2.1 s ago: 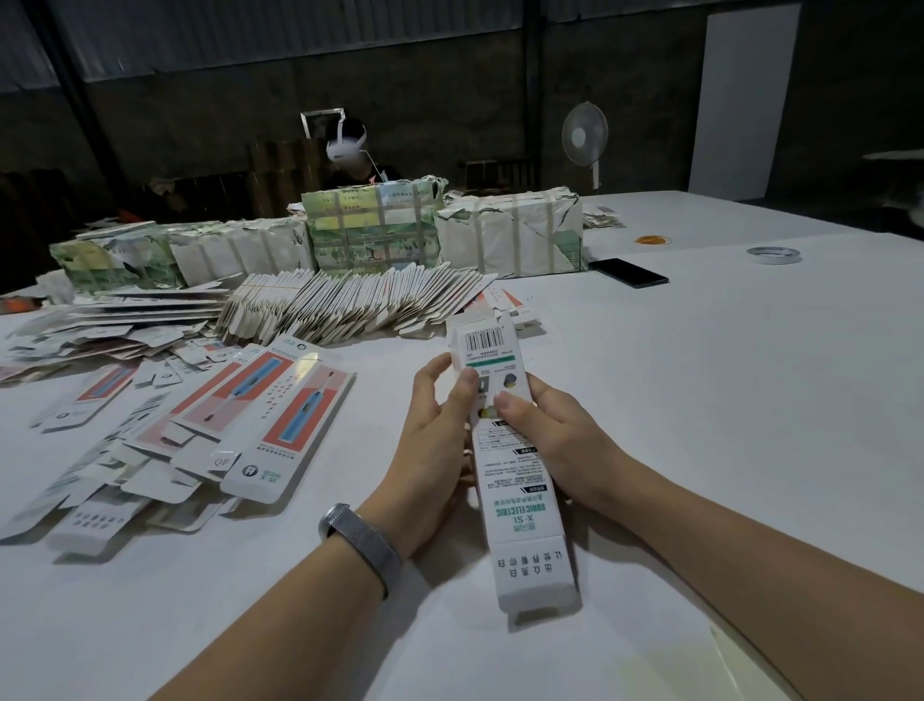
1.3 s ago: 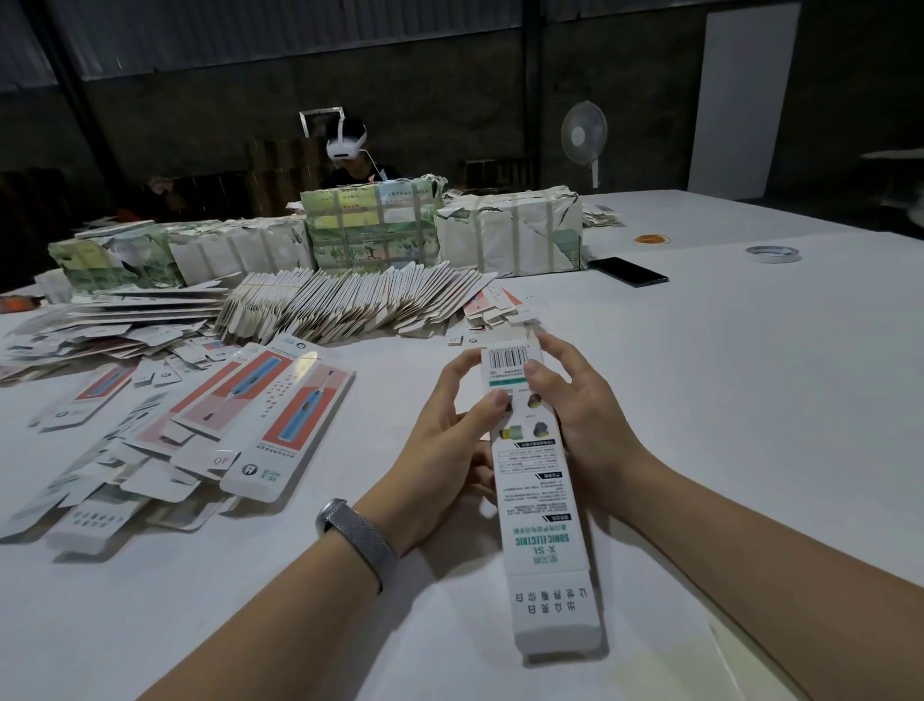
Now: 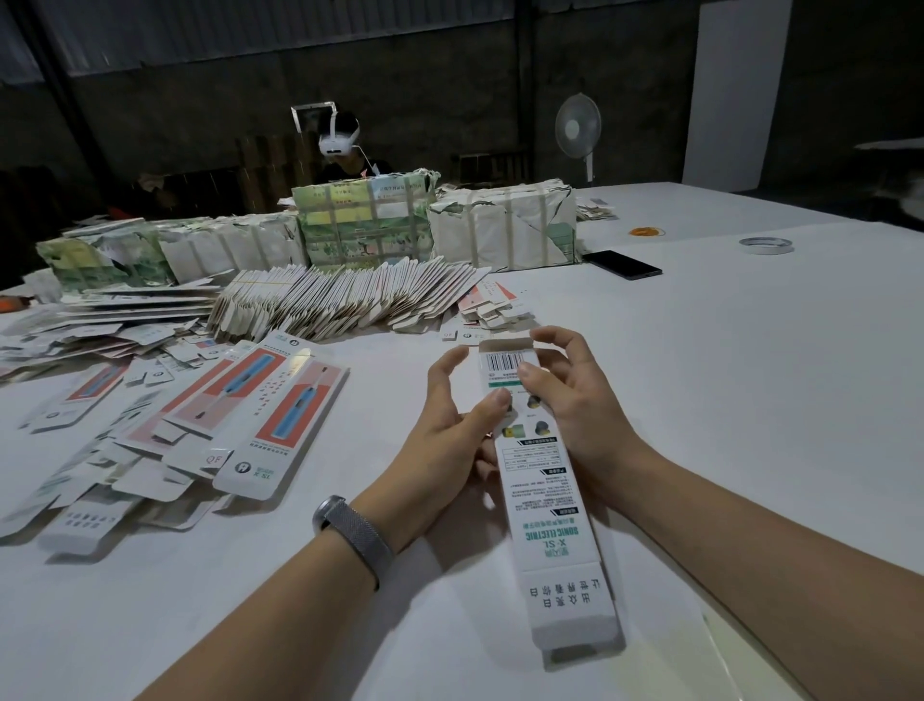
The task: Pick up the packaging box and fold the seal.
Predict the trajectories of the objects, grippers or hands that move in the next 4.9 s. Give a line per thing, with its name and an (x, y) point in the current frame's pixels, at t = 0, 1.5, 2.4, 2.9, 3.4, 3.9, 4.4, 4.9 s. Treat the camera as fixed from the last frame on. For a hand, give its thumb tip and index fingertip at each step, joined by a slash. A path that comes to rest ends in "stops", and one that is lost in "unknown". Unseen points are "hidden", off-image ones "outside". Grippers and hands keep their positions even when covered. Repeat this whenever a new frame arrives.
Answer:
white and pink toothbrush box: (546, 491) (548, 509) (548, 515) (548, 517) (548, 523) (533, 530) (522, 523) (541, 507)
left hand: (503, 393)/(482, 353) (521, 400)/(505, 362) (519, 406)/(505, 364) (520, 407)/(512, 364) (519, 415)/(509, 369) (528, 420)/(517, 372) (519, 414)/(512, 371) (513, 405)/(492, 370)
right hand: (519, 365)/(526, 337) (515, 362)/(515, 369) (524, 364)/(544, 378) (518, 369)/(526, 372) (509, 377)/(517, 385) (518, 371)/(513, 387) (534, 353)/(520, 367) (522, 364)/(533, 363)

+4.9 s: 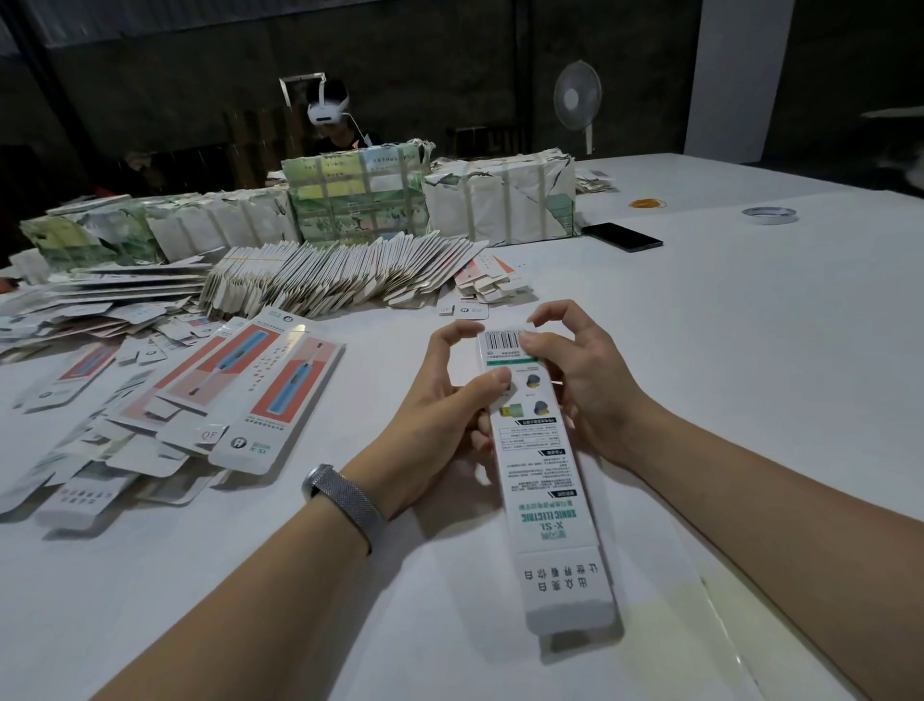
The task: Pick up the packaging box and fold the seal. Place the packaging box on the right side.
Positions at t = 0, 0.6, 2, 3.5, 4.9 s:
white and pink toothbrush box: (540, 474) (535, 467) (576, 456) outside hidden
white and pink toothbrush box: (277, 397) (277, 397) (277, 397) (277, 397) (408, 327)
left hand: (511, 375)/(490, 340) (511, 365)/(493, 335) (507, 370)/(490, 339) (486, 413)/(513, 383) (347, 331)/(380, 298)
right hand: (520, 334)/(531, 332) (520, 329)/(529, 324) (505, 406)/(518, 326) (505, 339)/(501, 332) (463, 357)/(463, 367)

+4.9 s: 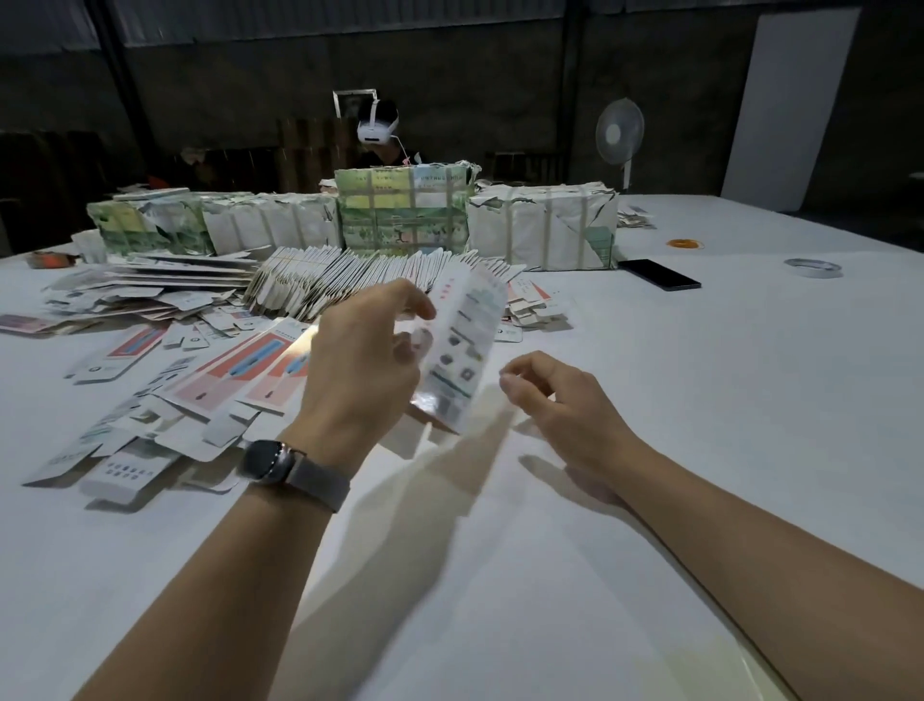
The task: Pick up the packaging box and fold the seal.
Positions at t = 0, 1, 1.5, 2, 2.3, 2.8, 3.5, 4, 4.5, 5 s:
white and pink toothbrush box: (455, 344) (520, 403) (505, 394) (509, 386) (511, 411) (513, 458) (518, 469) (517, 477) (518, 476) (525, 489)
left hand: (395, 341)/(430, 313) (486, 382)/(490, 378) (475, 339)/(525, 358) (493, 334)/(501, 358) (511, 364)/(514, 367) (471, 338)/(465, 325) (491, 356)/(508, 344) (495, 360)/(508, 352) (498, 361)/(498, 347) (515, 372)/(511, 361)
right hand: (502, 379)/(500, 388) (544, 345)/(540, 316) (483, 378)/(513, 316) (506, 369)/(487, 329) (522, 343)/(506, 341) (512, 371)/(485, 348) (519, 358)/(510, 345) (519, 357)/(521, 351) (518, 357)/(528, 339) (524, 348)/(525, 367)

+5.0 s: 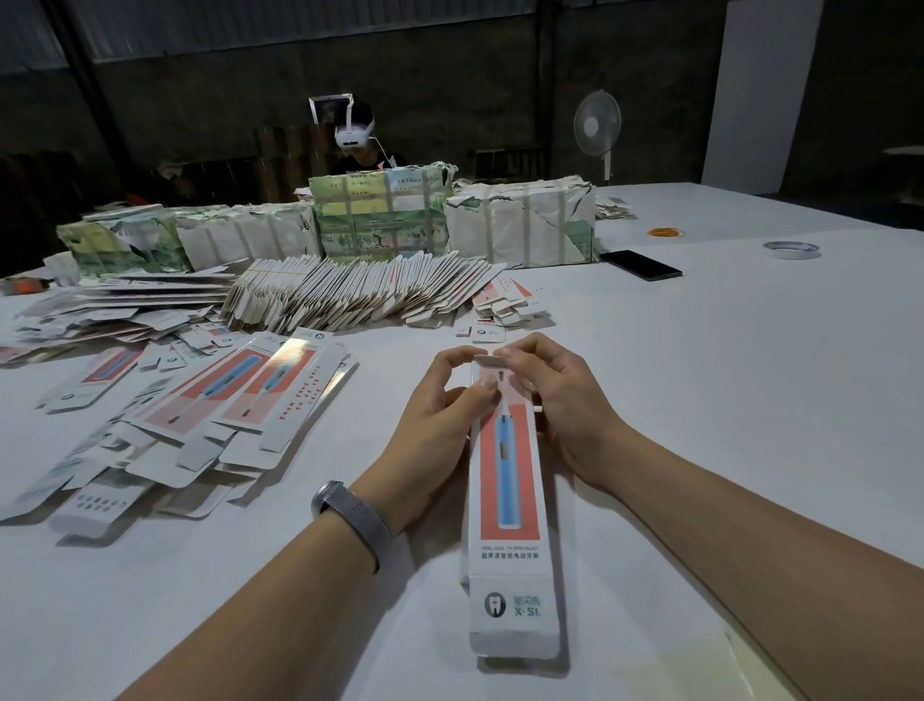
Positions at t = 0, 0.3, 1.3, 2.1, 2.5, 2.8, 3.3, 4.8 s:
white and pink toothbrush box: (508, 494) (512, 501) (488, 505) (491, 508) (491, 506) (489, 490) (492, 491) outside
left hand: (493, 376)/(489, 364) (499, 380)/(498, 363) (493, 384)/(505, 354) (494, 380)/(504, 358) (487, 378)/(498, 361) (468, 370)/(483, 349) (466, 365)/(475, 348) (469, 391)/(466, 372)
right hand: (501, 350)/(503, 369) (502, 364)/(498, 374) (505, 366)/(497, 376) (516, 364)/(503, 368) (514, 357)/(499, 367) (506, 365)/(507, 349) (503, 358)/(511, 365) outside

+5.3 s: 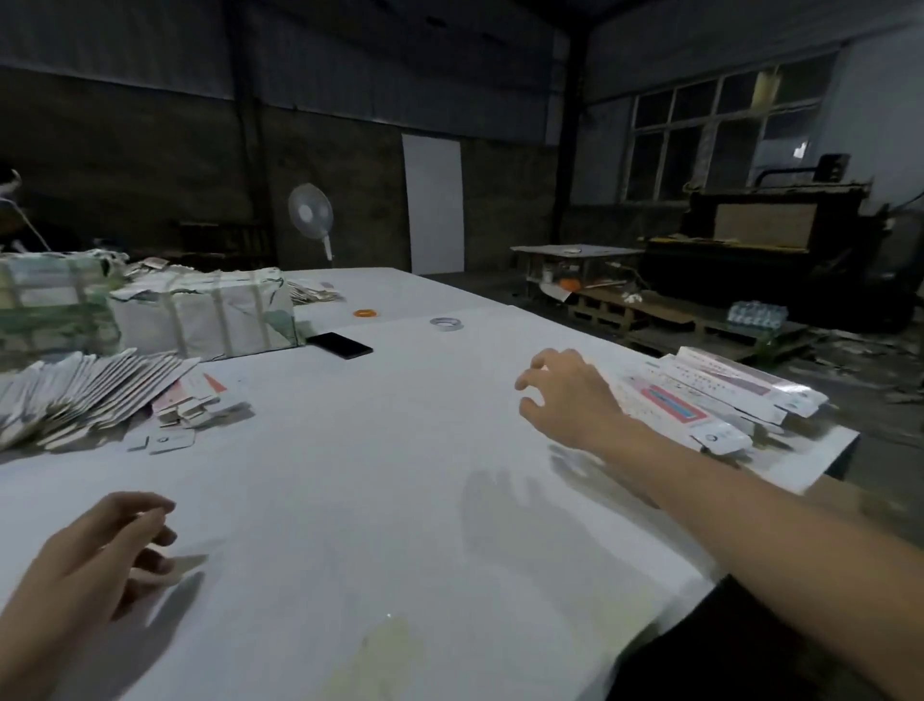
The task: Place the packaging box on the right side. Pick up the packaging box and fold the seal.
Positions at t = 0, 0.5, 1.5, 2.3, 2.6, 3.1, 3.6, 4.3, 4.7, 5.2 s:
white and pink toothbrush box: outside outside outside (86, 564) (97, 570) (141, 577) (157, 587) (162, 595) (170, 600) (178, 604)
left hand: (147, 522)/(165, 515) (115, 549)/(127, 521) outside outside/(116, 478) (6, 482)/(134, 482) (96, 478)/(178, 497) (100, 478)/(124, 473) (122, 492)/(132, 470) (135, 492)/(149, 471) (137, 498)/(156, 479)
right hand: (521, 394)/(515, 385) (127, 526)/(124, 516) (151, 516)/(132, 511) (132, 502)/(111, 508) (136, 505)/(127, 518) (164, 467)/(144, 469) (168, 475)/(157, 510) (171, 482)/(139, 516) (174, 471)/(161, 453) (181, 480)/(171, 467)

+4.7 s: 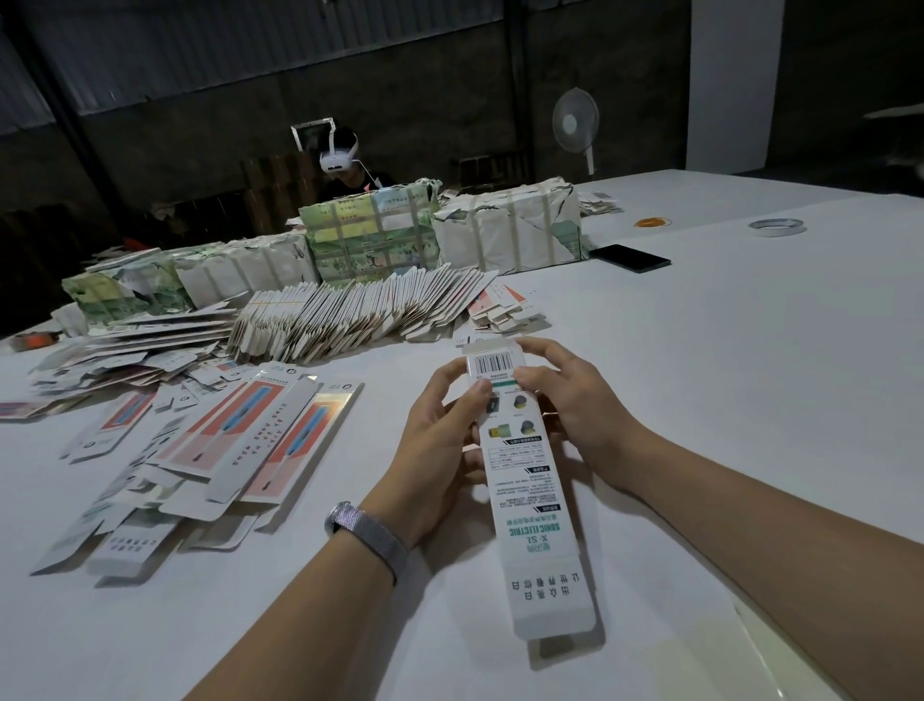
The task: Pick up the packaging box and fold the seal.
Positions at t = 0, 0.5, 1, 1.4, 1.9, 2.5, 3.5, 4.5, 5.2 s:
white and pink toothbrush box: (525, 486) (529, 490) (533, 494) (537, 496) (552, 508) (531, 513) (524, 520) (541, 491) (545, 495)
left hand: (489, 381)/(496, 363) (489, 386)/(499, 372) (492, 389)/(490, 378) (498, 389)/(492, 375) (513, 397)/(516, 380) (514, 400)/(521, 374) (514, 400)/(520, 367) (493, 392)/(484, 374) (496, 394)/(498, 375)
right hand: (516, 367)/(502, 348) (518, 376)/(511, 363) (519, 383)/(516, 349) (523, 379)/(507, 365) (520, 379)/(520, 382) (516, 378)/(514, 386) (518, 372)/(515, 382) (522, 358)/(510, 354) (519, 364)/(512, 367)

